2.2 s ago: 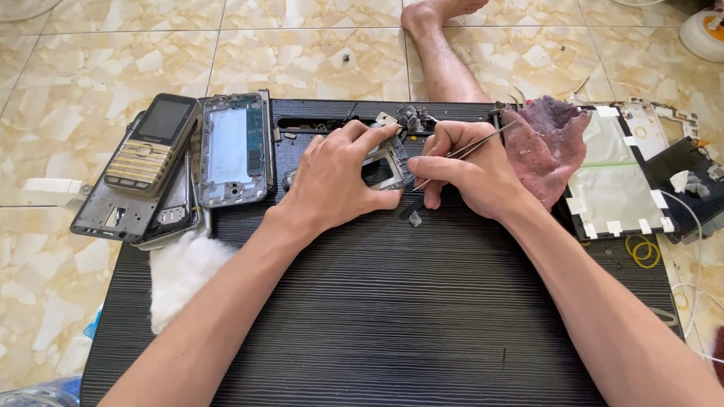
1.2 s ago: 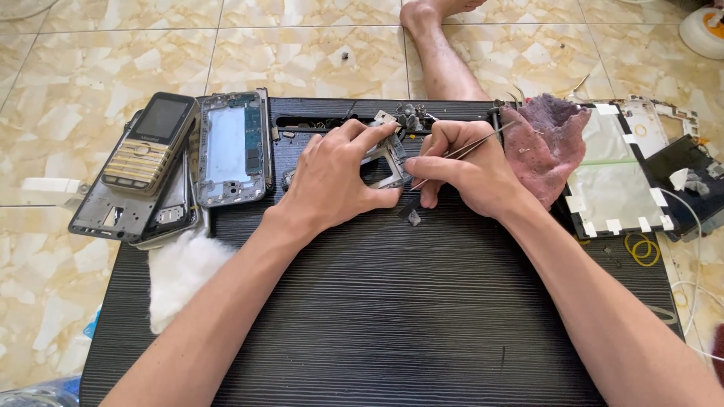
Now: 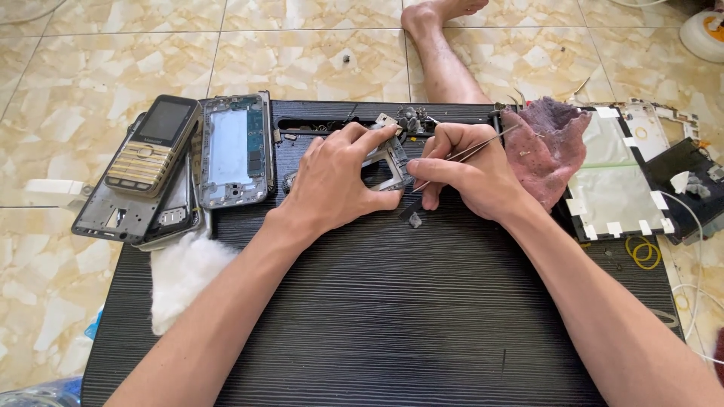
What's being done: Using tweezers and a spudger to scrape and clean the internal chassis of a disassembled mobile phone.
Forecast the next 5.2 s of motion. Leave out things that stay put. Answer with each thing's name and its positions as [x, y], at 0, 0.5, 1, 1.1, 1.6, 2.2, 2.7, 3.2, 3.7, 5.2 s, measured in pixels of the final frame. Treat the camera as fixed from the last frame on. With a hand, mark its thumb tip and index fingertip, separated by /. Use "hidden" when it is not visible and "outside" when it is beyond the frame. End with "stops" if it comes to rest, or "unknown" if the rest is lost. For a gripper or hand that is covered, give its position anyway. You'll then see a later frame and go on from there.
grey phone chassis frame: [384, 167] [382, 168] [383, 168] [383, 167] [381, 165] [379, 161] [381, 158] [380, 147] [384, 153] [382, 144]
left hand: [407, 197]/[395, 127] [407, 196]/[392, 127] [403, 194]/[388, 128] [403, 194]/[388, 127] [404, 194]/[388, 128] [392, 194]/[392, 125] [392, 189]/[391, 122] [391, 182]/[383, 101] [383, 187]/[397, 110] [378, 172]/[377, 110]
right hand: [411, 166]/[435, 173] [410, 171]/[431, 178] [411, 169]/[431, 177] [410, 170]/[432, 178] [405, 173]/[428, 180] [409, 166]/[430, 175] [415, 154]/[435, 167] [414, 147]/[434, 160] [411, 155]/[437, 162] [402, 151]/[431, 162]

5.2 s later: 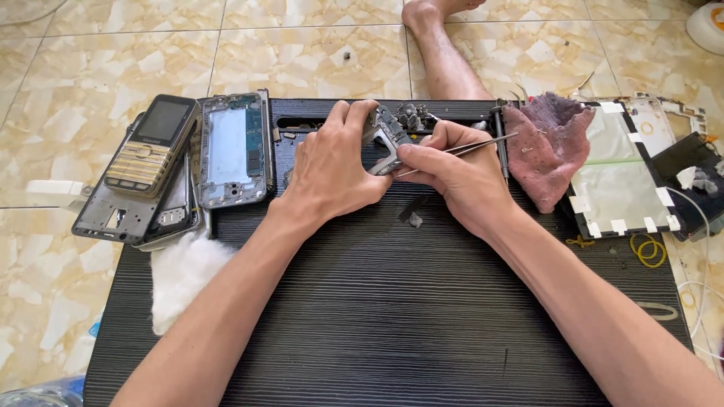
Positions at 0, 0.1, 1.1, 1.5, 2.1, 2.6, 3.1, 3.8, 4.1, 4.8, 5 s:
metal tweezers: [462, 149] [461, 149] [465, 149] [463, 151] [457, 169] [459, 166] [442, 167] [413, 209] [413, 216] stops
left hand: [377, 170]/[376, 107] [377, 170]/[376, 108] [370, 191]/[385, 119] [367, 192]/[387, 117] [378, 177]/[383, 108] [352, 167]/[389, 110] stops
right hand: [401, 148]/[431, 159] [403, 150]/[432, 160] [420, 166]/[432, 159] [408, 163]/[431, 163] [406, 163]/[424, 163] [421, 148]/[420, 156] [406, 170]/[406, 163] [382, 184]/[395, 194] [380, 187]/[389, 203] [382, 188]/[389, 205] [382, 188]/[393, 207]

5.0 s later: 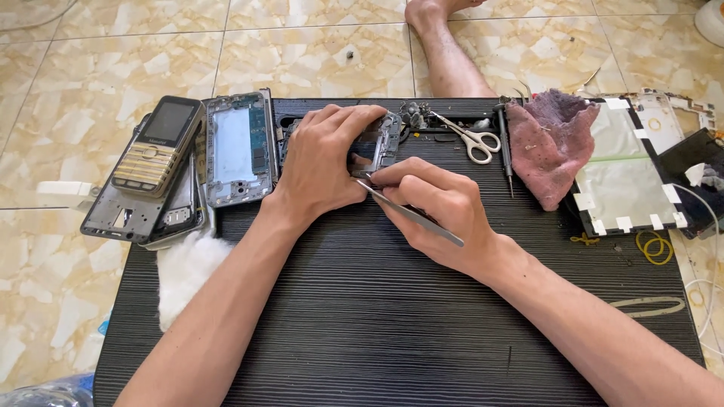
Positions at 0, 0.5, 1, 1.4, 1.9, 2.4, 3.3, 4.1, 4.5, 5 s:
grey phone chassis frame: [369, 141] [369, 141] [370, 146] [370, 152] [373, 156] stops
metal tweezers: [413, 214] [408, 217] [460, 161] [454, 152] stops
left hand: [355, 170]/[385, 109] [358, 168]/[385, 107] [355, 167]/[387, 109] [388, 177]/[386, 115] [390, 183]/[384, 123] stops
right hand: [380, 187]/[392, 205] [379, 186]/[386, 205] [418, 147]/[428, 140] [416, 151]/[423, 136] [413, 148]/[430, 143] [416, 146]/[437, 145] [412, 149]/[436, 148] [412, 148]/[439, 146] [410, 152]/[438, 151] [414, 146]/[442, 147]

